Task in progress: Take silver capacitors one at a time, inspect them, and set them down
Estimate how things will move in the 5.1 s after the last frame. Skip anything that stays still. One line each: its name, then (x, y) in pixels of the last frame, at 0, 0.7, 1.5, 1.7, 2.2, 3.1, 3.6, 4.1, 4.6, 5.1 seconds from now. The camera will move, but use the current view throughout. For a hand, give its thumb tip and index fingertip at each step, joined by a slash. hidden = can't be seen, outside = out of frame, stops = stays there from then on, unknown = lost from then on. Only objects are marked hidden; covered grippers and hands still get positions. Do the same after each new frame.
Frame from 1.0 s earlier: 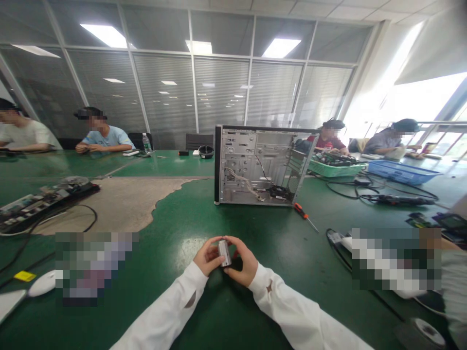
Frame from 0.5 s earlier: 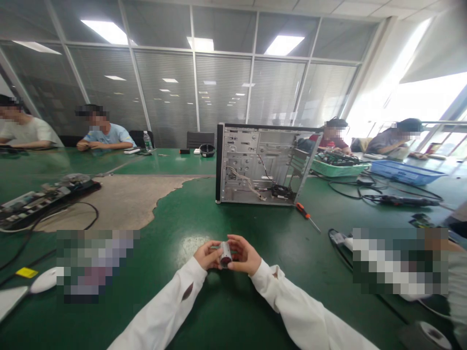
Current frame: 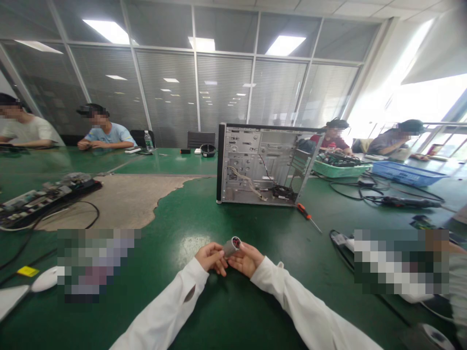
silver cylindrical capacitor: (231, 247) (230, 248) (232, 251) (231, 249) (230, 247) (228, 254) (234, 247) (227, 255) (227, 252) (230, 260)
left hand: (225, 251)/(223, 251) (228, 256)/(225, 240) (229, 258)/(230, 243) (229, 258)/(229, 240) (229, 256)/(230, 240) (228, 258)/(228, 247) (227, 259)/(228, 248) (229, 260)/(226, 245) (228, 261)/(228, 246) (233, 274)/(232, 247)
right hand: (240, 246)/(231, 242) (239, 240)/(227, 250) (245, 237)/(232, 246) (246, 236)/(231, 246) (239, 252)/(231, 245) (233, 263)/(237, 238) (238, 262)/(241, 233) (238, 267)/(227, 247) (240, 258)/(234, 242) (238, 258)/(232, 253)

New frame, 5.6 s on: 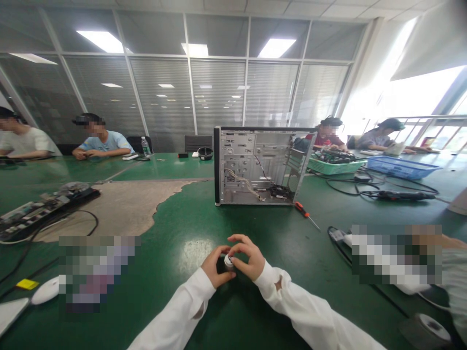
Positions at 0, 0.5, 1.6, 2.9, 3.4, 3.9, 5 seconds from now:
silver cylindrical capacitor: (228, 262) (219, 253) (216, 247) (242, 270) outside outside hidden
left hand: (233, 276)/(232, 251) (222, 263)/(223, 246) (205, 257)/(211, 242) (224, 276)/(239, 263) (226, 275)/(240, 265) stops
right hand: (234, 260)/(231, 258) (243, 247)/(240, 245) (255, 252)/(243, 246) (244, 282)/(239, 259) outside/(401, 331) (374, 327)/(376, 303) unknown

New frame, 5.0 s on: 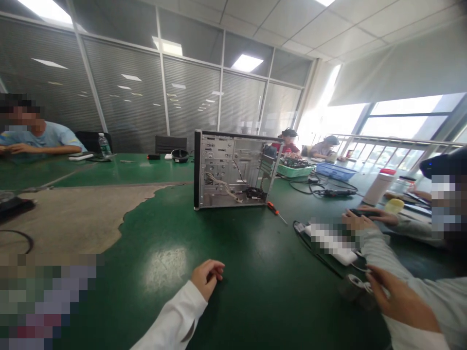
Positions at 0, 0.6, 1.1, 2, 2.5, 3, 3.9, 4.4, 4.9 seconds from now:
silver cylindrical capacitor: (351, 287) (351, 287) (351, 287) (257, 266) (211, 256) (210, 247) (211, 251) (212, 255) (211, 257)
left hand: (213, 279)/(225, 270) (212, 279)/(224, 269) (213, 278)/(224, 270) (213, 278)/(224, 270) (206, 272)/(205, 249) (206, 258)/(202, 239) (209, 261)/(208, 247) (208, 260)/(213, 249) (206, 255)/(207, 243)

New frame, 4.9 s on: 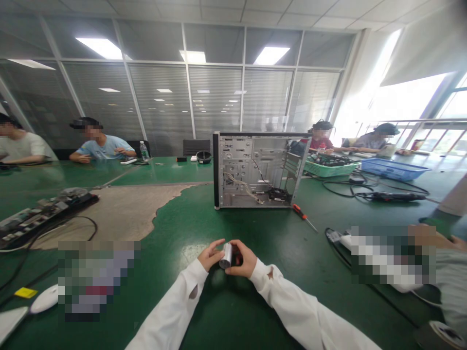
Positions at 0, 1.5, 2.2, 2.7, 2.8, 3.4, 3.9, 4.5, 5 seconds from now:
left hand: (223, 253)/(225, 241) (225, 249)/(228, 244) (231, 260)/(226, 244) (227, 259)/(226, 244) stops
right hand: (228, 273)/(229, 246) (235, 246)/(233, 244) (229, 268)/(231, 242) (228, 276)/(228, 244) (228, 277)/(228, 243) (229, 272)/(229, 240) (231, 253)/(230, 242) (232, 270)/(230, 240) (234, 262)/(230, 242)

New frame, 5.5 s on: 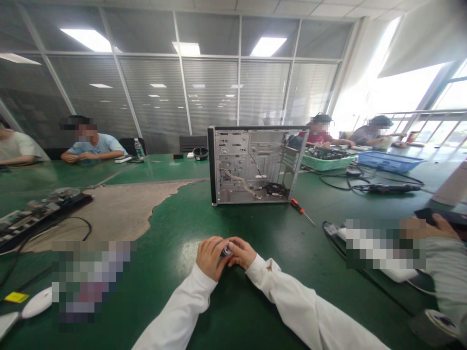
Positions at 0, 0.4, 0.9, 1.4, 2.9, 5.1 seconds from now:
silver cylindrical capacitor: (225, 251) (219, 244) (221, 246) (223, 247) (208, 242) (209, 248)
left hand: (226, 255)/(227, 243) (219, 249)/(217, 237) (220, 253)/(220, 236) (224, 257)/(222, 242) (209, 245)/(206, 234) (186, 260)/(197, 250)
right hand: (230, 244)/(226, 242) (229, 241)/(225, 243) (230, 243)/(229, 240) (229, 249)/(227, 242) (241, 246)/(239, 245) (275, 226)/(263, 215)

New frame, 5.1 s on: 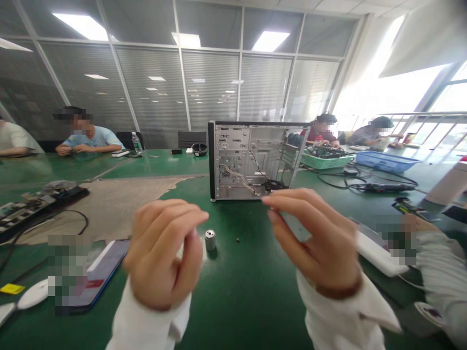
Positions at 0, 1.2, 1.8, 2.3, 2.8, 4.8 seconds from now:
silver cylindrical capacitor: (210, 240) (237, 273) (331, 300) (423, 326) (424, 312) hidden
left hand: (186, 252)/(198, 242) (203, 237)/(208, 231) (207, 235)/(211, 230) stops
right hand: (276, 220)/(265, 208) (235, 282)/(229, 259) unknown

